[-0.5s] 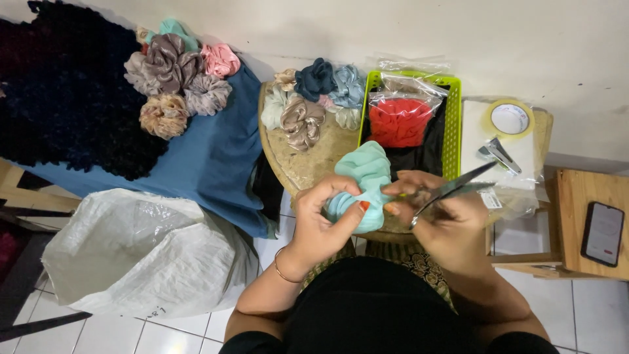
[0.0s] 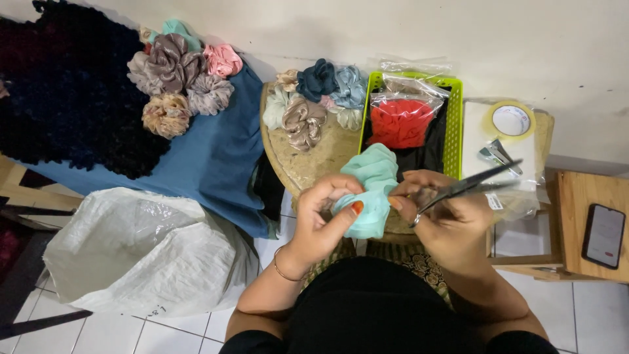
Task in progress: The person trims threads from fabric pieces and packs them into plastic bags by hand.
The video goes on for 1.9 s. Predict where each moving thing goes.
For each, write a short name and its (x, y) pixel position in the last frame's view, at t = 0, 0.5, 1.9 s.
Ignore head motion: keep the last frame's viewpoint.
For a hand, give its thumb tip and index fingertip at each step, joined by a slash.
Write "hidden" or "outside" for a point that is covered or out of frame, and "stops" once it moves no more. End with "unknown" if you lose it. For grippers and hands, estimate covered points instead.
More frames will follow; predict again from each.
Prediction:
metal scissors: (454, 189) (423, 173) (459, 183)
left hand: (360, 206)/(362, 191) (377, 208)/(368, 202) (381, 209)/(371, 201)
right hand: (390, 196)/(404, 179) (391, 184)/(399, 161) (385, 191)/(408, 164)

